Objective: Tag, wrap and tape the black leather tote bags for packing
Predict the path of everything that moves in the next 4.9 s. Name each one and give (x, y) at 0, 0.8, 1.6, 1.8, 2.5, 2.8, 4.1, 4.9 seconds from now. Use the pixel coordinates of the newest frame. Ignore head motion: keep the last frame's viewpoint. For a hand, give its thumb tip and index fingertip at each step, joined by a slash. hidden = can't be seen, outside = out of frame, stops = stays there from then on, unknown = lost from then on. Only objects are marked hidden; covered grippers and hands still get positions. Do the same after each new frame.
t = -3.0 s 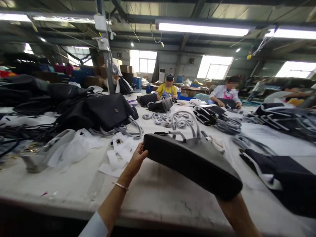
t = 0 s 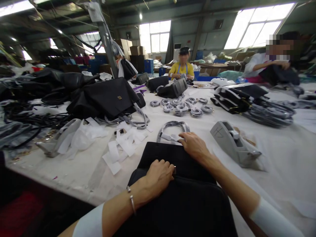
black leather tote bag: (175, 194) (178, 190) (179, 188) (178, 187) (180, 195) (179, 199) (175, 188) (177, 200)
left hand: (172, 178)/(171, 172) (173, 151)/(172, 150) (178, 155)/(177, 156) (171, 148)/(171, 140) (179, 163)/(176, 161) (177, 197)/(177, 175) (173, 149)/(173, 145) (169, 146)/(170, 148)
right hand: (181, 143)/(179, 140) (176, 141)/(173, 138) (187, 157)/(184, 157) (184, 145)/(183, 147) (209, 162)/(211, 170) (213, 169)/(215, 185) (173, 140)/(177, 138) (175, 154)/(179, 137)

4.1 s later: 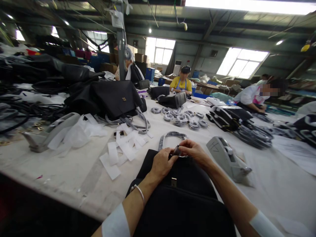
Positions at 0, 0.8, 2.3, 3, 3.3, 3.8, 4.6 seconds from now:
black leather tote bag: (178, 197) (178, 211) (180, 220) (181, 223) (181, 224) (181, 221) (178, 220)
left hand: (176, 156)/(175, 153) (171, 153)/(172, 156) (173, 162)/(176, 161) (170, 187)/(174, 189) (173, 203)/(173, 194) (179, 212)/(184, 201) outside/(192, 218)
right hand: (179, 147)/(181, 146) (181, 161)/(184, 145) (184, 189)/(172, 186) (183, 194)/(175, 199) (180, 194)/(175, 198) (179, 189)/(176, 191) (211, 193)/(200, 200)

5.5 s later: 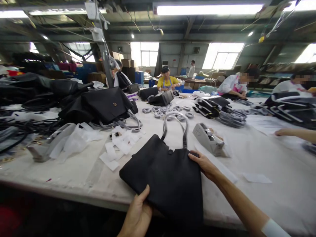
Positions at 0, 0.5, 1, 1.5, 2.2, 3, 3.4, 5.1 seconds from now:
black leather tote bag: (165, 176) (166, 174) (166, 167) (167, 160) (167, 180) (163, 173) (162, 169) (167, 151)
left hand: (151, 185)/(150, 179) (163, 187)/(173, 192) (132, 192)/(142, 182) (133, 177)/(135, 162) (156, 168)/(154, 164) (177, 141)/(173, 140) (174, 140)/(171, 141) (175, 137)/(174, 138)
right hand: (188, 153)/(189, 151) (180, 143)/(183, 137) (179, 159)/(176, 150) (209, 183)/(207, 166) (191, 164)/(196, 164) (165, 167)/(165, 153) (166, 168)/(165, 152) (213, 133)/(216, 134)

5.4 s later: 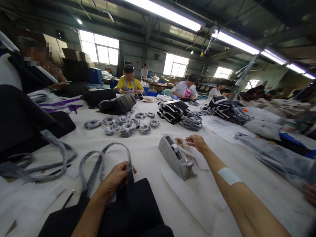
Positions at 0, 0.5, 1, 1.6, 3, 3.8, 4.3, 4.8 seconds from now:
black leather tote bag: (116, 214) (112, 221) (108, 225) (108, 234) outside outside stops
brown cardboard hang tag: (180, 142) (181, 141) (194, 137) (188, 132) (137, 165) (136, 169) (139, 165) (147, 166)
right hand: (187, 135)/(187, 137) (186, 135)/(188, 132) (190, 126)/(193, 127) (186, 112)/(186, 116) (134, 153)/(141, 143) (132, 174)/(137, 156) (138, 170)/(140, 159) (146, 172)/(148, 167)

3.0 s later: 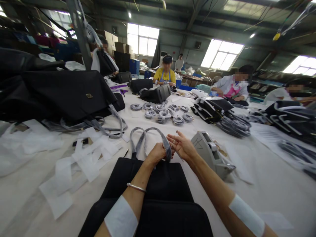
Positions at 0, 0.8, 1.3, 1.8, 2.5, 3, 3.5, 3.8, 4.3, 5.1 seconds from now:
brown cardboard hang tag: (173, 148) (172, 150) (175, 148) (182, 152) (189, 155) (167, 147) (168, 146) (163, 141) (160, 140) (174, 150)
left hand: (178, 151)/(174, 153) (168, 148)/(167, 148) unknown
right hand: (173, 137)/(177, 131) (171, 153)/(172, 141) (176, 152)/(175, 144) (182, 156)/(182, 153) (187, 157)/(187, 155) (168, 145)/(167, 149) (167, 147)/(167, 143) (169, 139)/(168, 138) (165, 151)/(165, 145) (173, 158)/(171, 162)

